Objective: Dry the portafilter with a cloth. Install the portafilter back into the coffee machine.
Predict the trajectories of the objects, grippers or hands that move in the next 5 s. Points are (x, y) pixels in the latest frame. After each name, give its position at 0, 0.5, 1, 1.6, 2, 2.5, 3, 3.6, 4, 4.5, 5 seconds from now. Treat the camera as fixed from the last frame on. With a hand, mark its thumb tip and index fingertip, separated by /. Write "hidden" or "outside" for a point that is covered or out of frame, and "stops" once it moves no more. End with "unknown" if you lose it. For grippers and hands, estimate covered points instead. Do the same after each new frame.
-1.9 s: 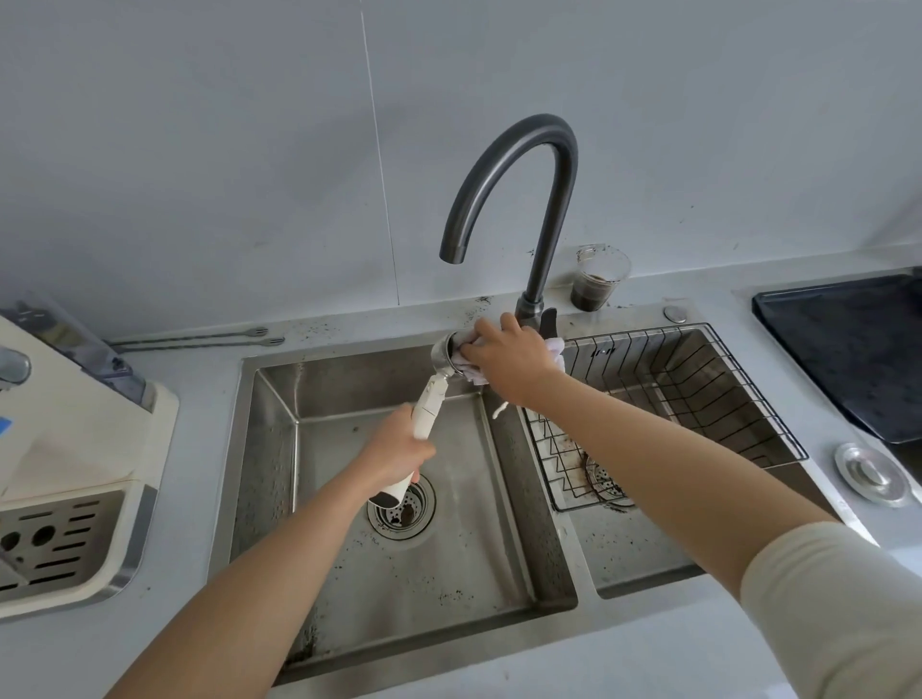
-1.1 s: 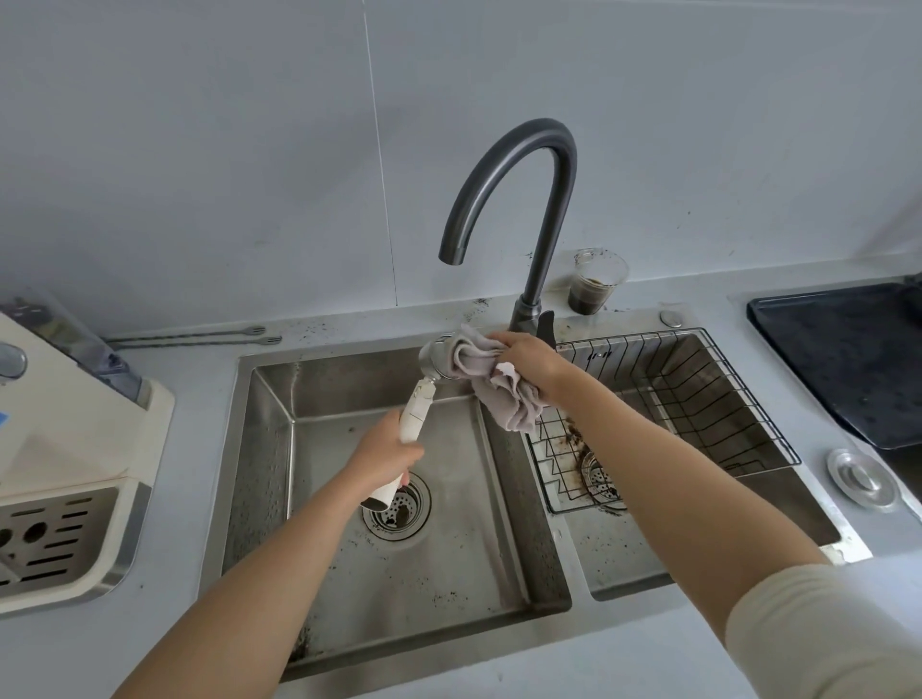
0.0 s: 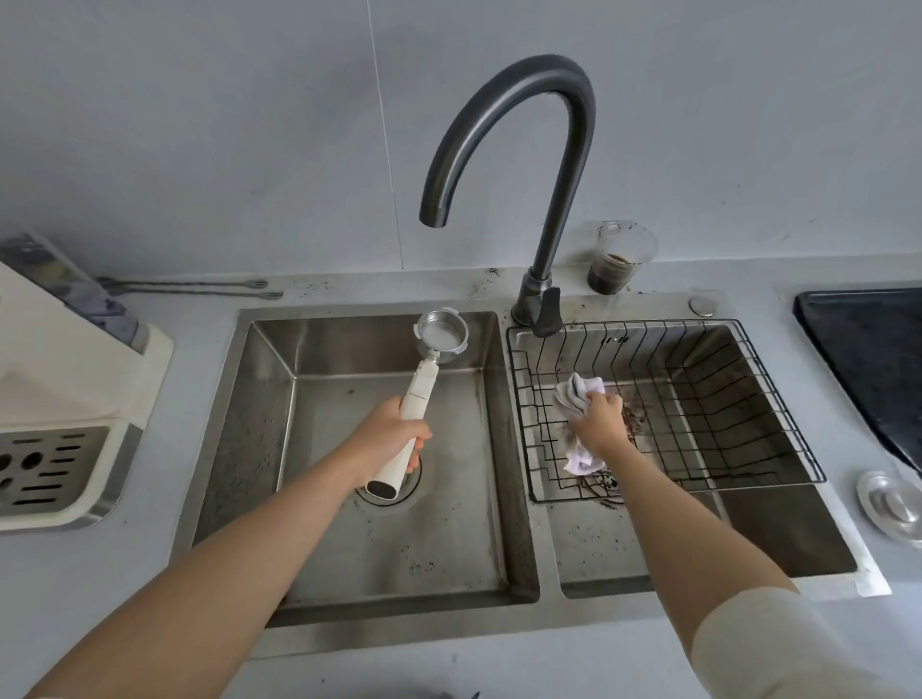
portafilter with cream handle: (419, 391) (413, 387) (314, 426) (7, 613) outside outside outside outside outside outside outside
left hand: (425, 435)/(419, 423) (424, 431)/(417, 420) (332, 473)/(330, 455) (8, 678)/(39, 643) outside outside outside outside outside outside outside
right hand: (576, 420)/(585, 402) (557, 419)/(558, 396) (359, 420)/(369, 412) outside outside outside outside outside outside outside outside

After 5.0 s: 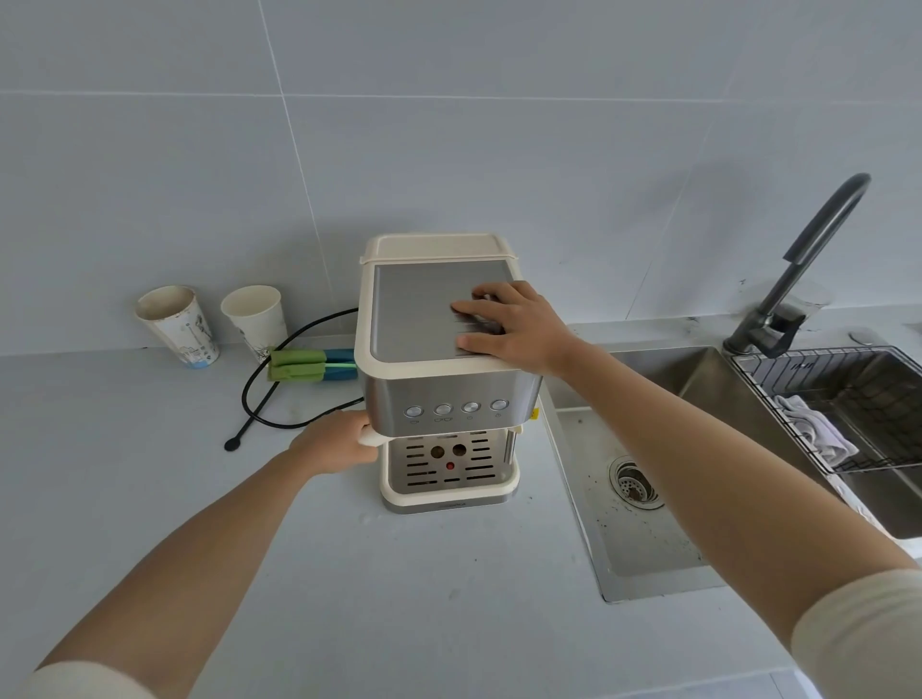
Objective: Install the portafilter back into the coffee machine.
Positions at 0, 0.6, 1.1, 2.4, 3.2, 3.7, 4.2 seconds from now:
portafilter with cream handle: (373, 435) (367, 426) (385, 447) (410, 463) (445, 460) (446, 459) (446, 482)
left hand: (376, 444)/(374, 437) (371, 435)/(364, 432) (392, 462)/(383, 448) (414, 486)/(420, 469) (451, 485)/(446, 469) (459, 477)/(447, 471) (431, 462)/(440, 463)
right hand: (454, 336)/(449, 297) (453, 335)/(448, 298) (451, 333)/(449, 297) (451, 330)/(451, 296) (450, 330)/(450, 301) (451, 329)/(450, 298) (481, 303)/(480, 279)

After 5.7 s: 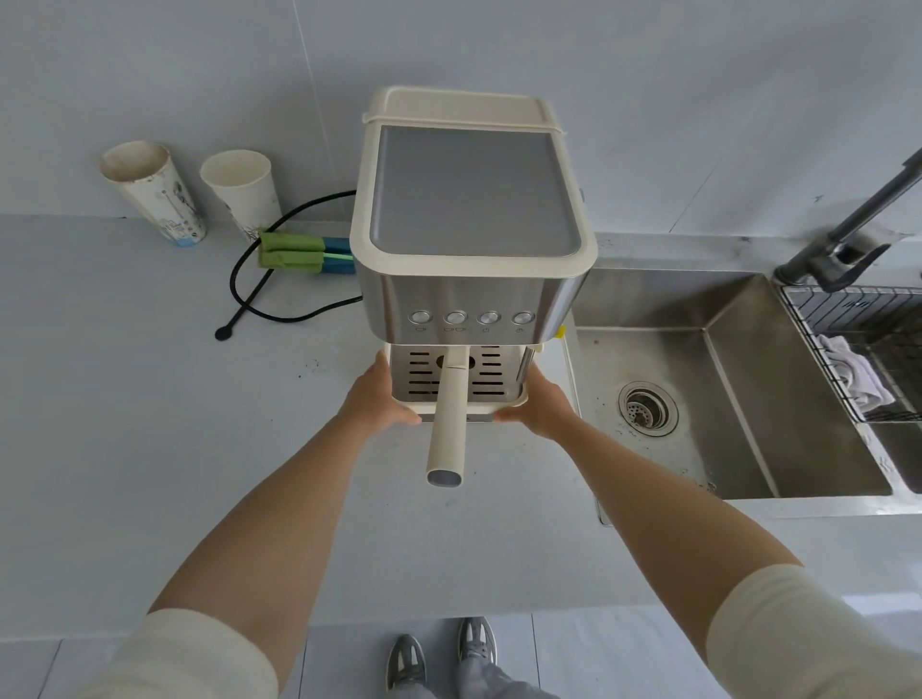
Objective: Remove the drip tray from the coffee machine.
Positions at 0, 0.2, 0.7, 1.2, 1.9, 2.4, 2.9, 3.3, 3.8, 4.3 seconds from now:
cream drip tray with red float: (460, 382) (458, 384) (466, 453) (486, 522) stops
slotted metal drip grate: (462, 372) (463, 375) (466, 444) (487, 512) (488, 515) (486, 512) (481, 518) (426, 515) (303, 511) (301, 518)
left hand: (422, 422)/(388, 351) (421, 429)/(398, 370) (428, 505)/(402, 431) (449, 586)/(427, 489) (473, 566)/(467, 489) (474, 566)/(474, 490) (472, 565)/(470, 504) (414, 559)/(412, 503) (285, 557)/(291, 497) (278, 556)/(289, 497)
right hand: (491, 418)/(506, 366) (494, 425)/(508, 371) (507, 496)/(523, 430) (530, 575)/(548, 497) (518, 569)/(524, 491) (509, 560)/(494, 497) (502, 570)/(493, 512) (449, 563)/(440, 502) (324, 554)/(322, 494) (319, 556)/(316, 497)

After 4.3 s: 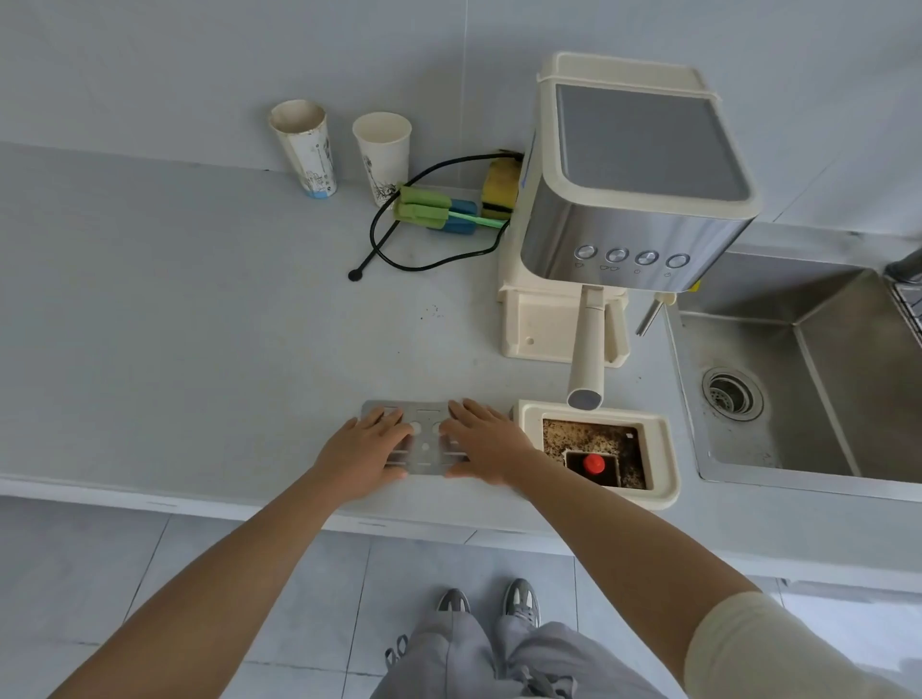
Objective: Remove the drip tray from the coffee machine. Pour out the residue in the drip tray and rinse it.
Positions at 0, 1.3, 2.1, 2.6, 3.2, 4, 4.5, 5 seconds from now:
cream drip tray with red float: (595, 455) (597, 454) (803, 423) (864, 371) (900, 330) (895, 306) (893, 304) (901, 306)
left hand: (411, 462)/(417, 416) (566, 513)/(536, 413) (760, 472)/(752, 373) (830, 405)/(793, 312) (889, 352)/(822, 282) (886, 309)/(835, 262) (900, 279)/(845, 250) (919, 258)/(853, 247)
right hand: (444, 467)/(438, 421) (630, 522)/(664, 411) (844, 486)/(849, 396) (906, 435)/(906, 371) outside outside/(916, 318) outside/(890, 337) outside/(892, 345)

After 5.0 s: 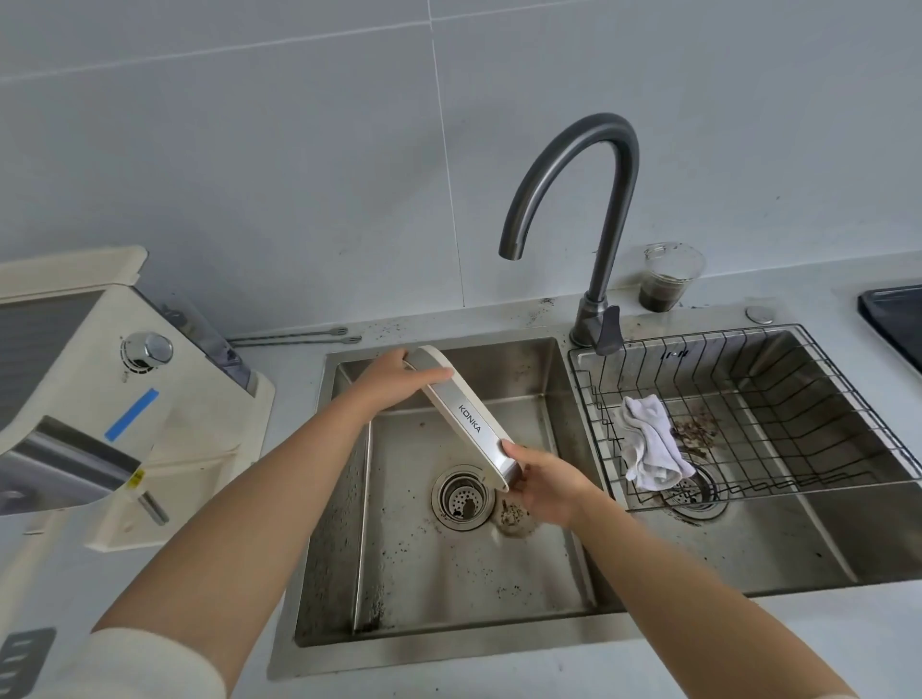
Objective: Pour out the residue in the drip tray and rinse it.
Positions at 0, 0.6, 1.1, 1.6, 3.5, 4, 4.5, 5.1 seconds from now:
cream drip tray with red float: (462, 418) (458, 441) (458, 443) (460, 421) (476, 381) (472, 384) (469, 388) (460, 383)
left hand: (451, 368)/(426, 357) (447, 374)/(405, 384) (438, 373)/(398, 389) (403, 382)/(400, 405) (424, 380)/(423, 371) (419, 382)/(419, 375) (416, 384)/(417, 377) (409, 383)/(410, 377)
right hand: (491, 448)/(481, 456) (499, 435)/(487, 464) (495, 430)/(489, 462) (504, 417)/(520, 402) unknown

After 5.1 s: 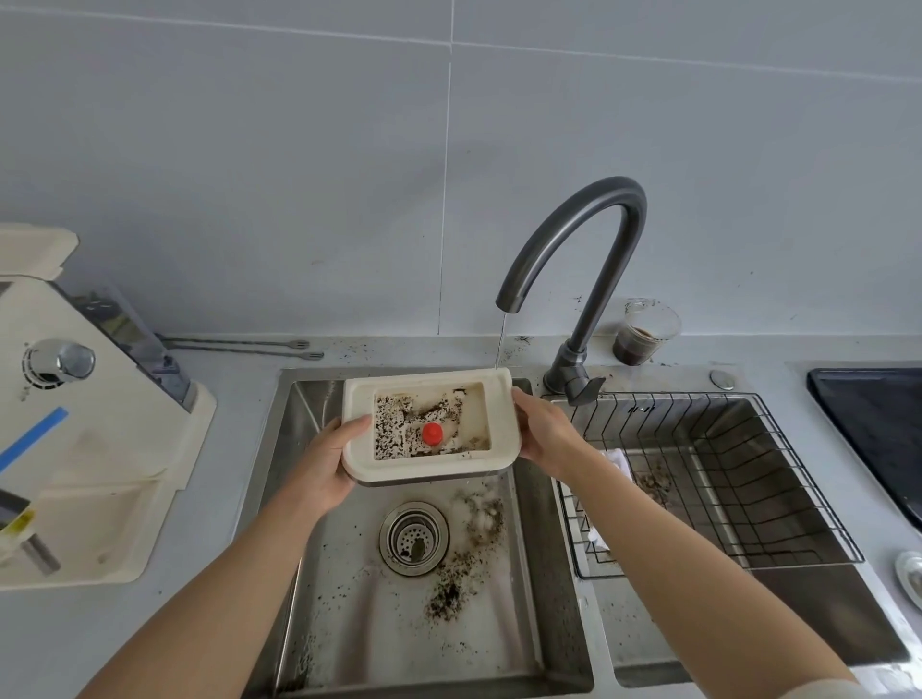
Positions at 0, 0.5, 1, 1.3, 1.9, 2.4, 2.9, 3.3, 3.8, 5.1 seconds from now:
cream drip tray with red float: (431, 425) (451, 430) (467, 420) (481, 419) (507, 420) (488, 404) (490, 392) (517, 388) (519, 376) (537, 392)
left hand: (376, 421)/(376, 410) (396, 425)/(404, 419) (405, 404)/(414, 405) (421, 402)/(428, 406) (448, 402)/(456, 404) (427, 392)/(432, 382) (428, 387)/(430, 366) (457, 387)/(456, 363) (455, 392)/(453, 360) (480, 441)/(488, 416)
right hand: (509, 393)/(492, 410) (522, 394)/(509, 411) (540, 388)/(526, 403) (556, 388)/(540, 403) (584, 394)/(568, 407) (564, 376)/(546, 382) (567, 365)/(548, 358) (602, 363)/(583, 351) (600, 349)/(594, 320) (601, 336)/(602, 320)

